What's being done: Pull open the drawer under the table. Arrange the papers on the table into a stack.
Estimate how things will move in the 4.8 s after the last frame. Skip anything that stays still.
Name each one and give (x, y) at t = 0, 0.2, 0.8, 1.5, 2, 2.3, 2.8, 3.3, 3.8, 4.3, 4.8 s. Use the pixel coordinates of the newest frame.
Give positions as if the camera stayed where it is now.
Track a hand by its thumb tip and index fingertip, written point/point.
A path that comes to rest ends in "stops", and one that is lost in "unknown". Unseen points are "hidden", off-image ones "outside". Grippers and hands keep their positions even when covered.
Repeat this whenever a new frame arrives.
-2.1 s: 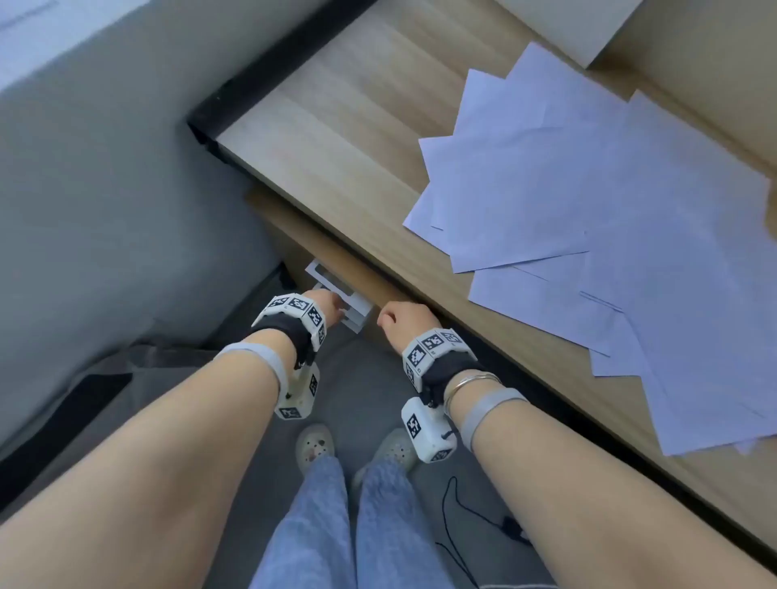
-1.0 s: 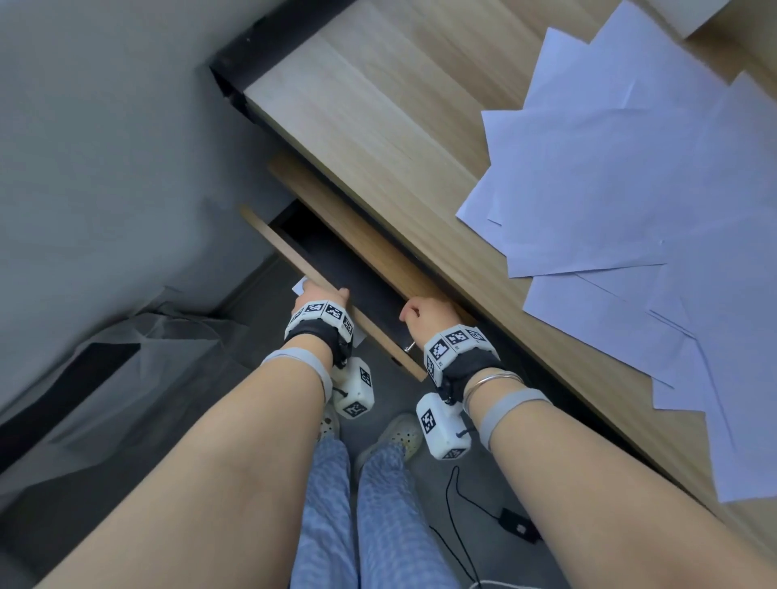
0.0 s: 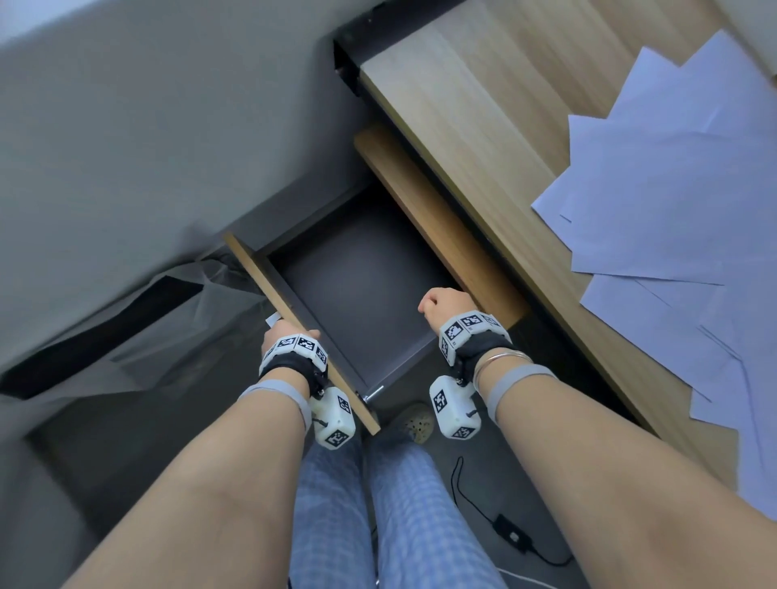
wood-fronted drawer: (340, 298) (330, 305) (319, 310) (320, 306) (408, 349) (408, 349) hidden hidden hidden hidden hidden
stack of white paper: (692, 231) (692, 231) (692, 231) (692, 231) (692, 231) (692, 231) outside outside outside outside outside
left hand: (313, 333)/(300, 335) (298, 343)/(282, 358) (283, 359)/(270, 370) (271, 365)/(274, 356) (466, 185)/(447, 184) (589, 155)/(573, 146) (693, 220)/(688, 172) (719, 193)/(695, 151) (745, 185)/(723, 142) (770, 215)/(774, 168) (753, 209)/(722, 161)
right hand: (437, 300)/(422, 308) (431, 304)/(416, 312) (420, 306)/(406, 313) (427, 300)/(411, 306) (612, 229)/(588, 243) (738, 279)/(721, 268) outside outside outside outside outside

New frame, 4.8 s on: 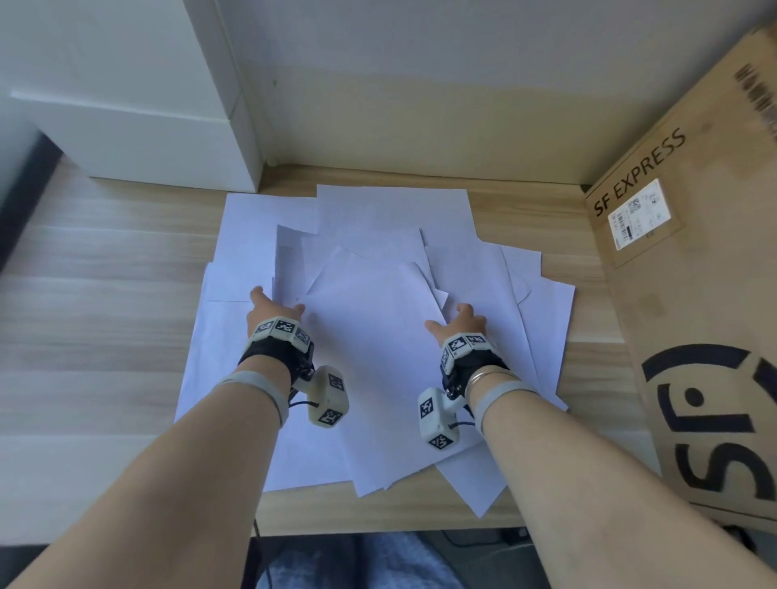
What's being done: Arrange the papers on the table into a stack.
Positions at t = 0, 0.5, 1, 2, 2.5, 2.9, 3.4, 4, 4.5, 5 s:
stack of white paper: (370, 352) (360, 349) (343, 337) (322, 364) (316, 360) (305, 350) (303, 351) (327, 342) (328, 279) (351, 151)
left hand: (300, 306)/(259, 290) (301, 307)/(295, 304) (285, 316)/(286, 297) (260, 322)/(256, 308) (248, 313)/(245, 304) (238, 309)/(229, 302) (238, 296)/(235, 290) (273, 313)/(253, 290) (268, 285)/(263, 269) (265, 178)/(258, 166)
right hand: (428, 321)/(459, 311) (410, 324)/(425, 317) (389, 312)/(408, 298) (397, 289)/(385, 278) (379, 281)/(380, 253) (400, 258)/(393, 257) (317, 301)/(322, 293) (379, 312)/(380, 295) (357, 277)/(383, 267) (404, 194)/(413, 185)

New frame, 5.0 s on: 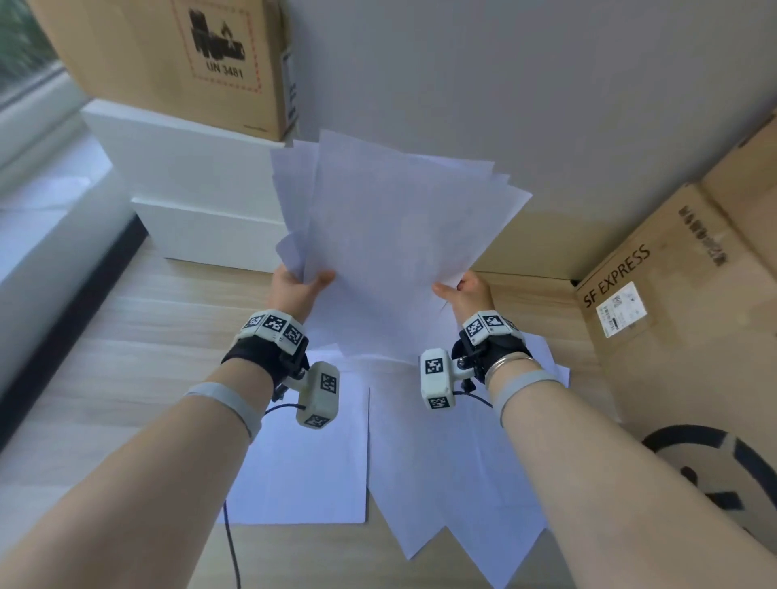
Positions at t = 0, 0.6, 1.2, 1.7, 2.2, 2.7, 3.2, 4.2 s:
stack of white paper: (386, 249) (381, 297) (381, 304) (375, 306) (385, 305) (413, 367) (403, 373) (378, 371)
white paper sheet: hidden hidden hidden hidden (517, 400) (517, 400) (507, 411) (495, 429)
left hand: (332, 274)/(324, 263) (337, 298)/(331, 279) (349, 314)/(333, 289) (337, 328)/(334, 323) (346, 325)/(345, 323) (370, 372)/(369, 369) (365, 383)/(365, 377) (342, 384)/(338, 380)
right hand: (434, 288)/(443, 284) (418, 289)/(429, 290) (417, 318)/(433, 294) (399, 332)/(407, 325) (417, 329)/(421, 326) (514, 391)/(511, 397) (514, 408)/(560, 391) (501, 402)/(526, 392)

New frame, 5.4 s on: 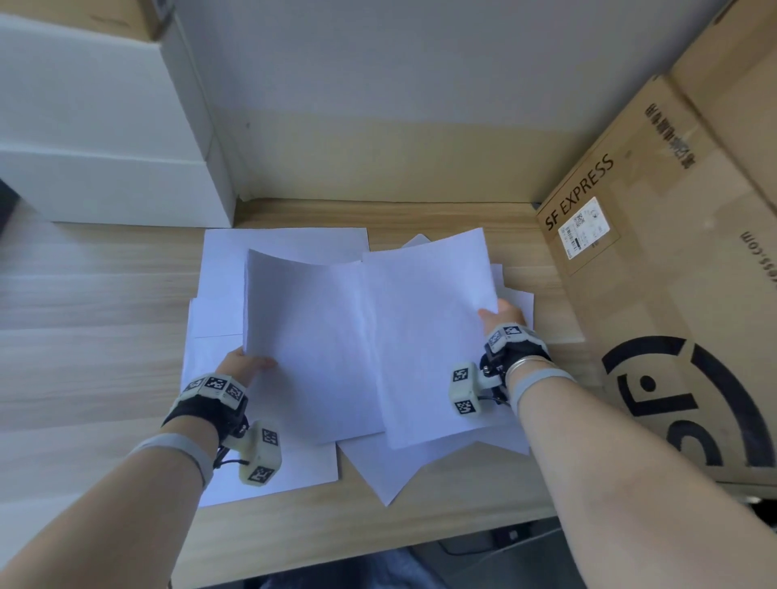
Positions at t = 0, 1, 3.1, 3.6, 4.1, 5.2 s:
stack of white paper: (312, 346) (275, 341) (316, 345) (342, 349) stops
small bunch of white sheets: hidden (454, 324) (441, 333) (458, 363) (471, 359) (462, 267)
left hand: (272, 365)/(261, 359) (229, 347)/(223, 344) (278, 342)/(273, 341) (305, 345)/(303, 342) (305, 350)/(299, 348) (307, 351)/(299, 346)
right hand: (484, 311)/(483, 307) (350, 301)/(372, 280) (464, 320)/(483, 316) (493, 346)/(500, 356) (522, 335)/(527, 329) (516, 260)/(517, 262)

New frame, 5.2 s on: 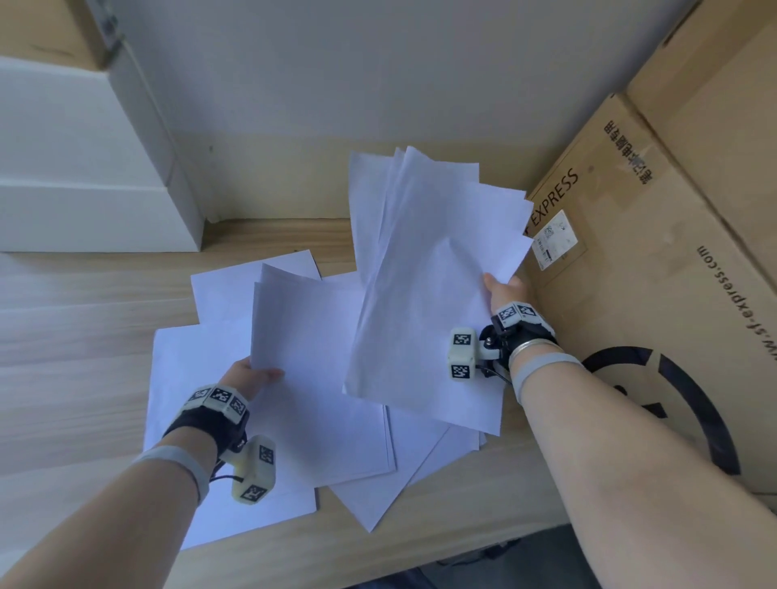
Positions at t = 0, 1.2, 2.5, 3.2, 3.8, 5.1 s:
stack of white paper: (316, 376) (325, 299) (292, 258) (295, 261) (288, 247) (198, 381)
left hand: (280, 377)/(272, 371) (289, 333)/(281, 329) (228, 188)/(163, 140) (254, 270)/(241, 252) (241, 258)/(242, 266) (138, 402)/(135, 398)
right hand: (487, 277)/(488, 278) (378, 309)/(383, 300) (342, 260)/(349, 254) (357, 176)/(364, 174) (327, 251)/(347, 225) (288, 369)/(283, 344)

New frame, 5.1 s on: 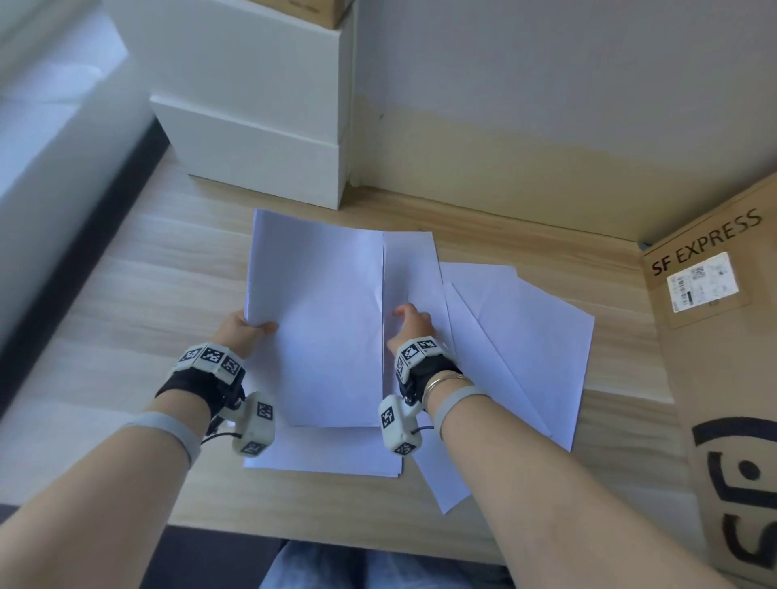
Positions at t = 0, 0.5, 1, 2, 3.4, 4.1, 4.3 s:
stack of white paper: (318, 325) (308, 335) (327, 324) (377, 329) (409, 352) (396, 336) (395, 339)
left hand: (272, 328)/(267, 324) (264, 341)/(257, 338) (285, 329)/(279, 324) (341, 327)/(331, 327) (363, 337)/(348, 335) stops
right hand: (398, 338)/(396, 313) (385, 342)/(414, 290) (430, 313)/(439, 307) (478, 369)/(486, 358) (480, 339)/(502, 314) (540, 369)/(559, 360) (531, 378)/(584, 376)

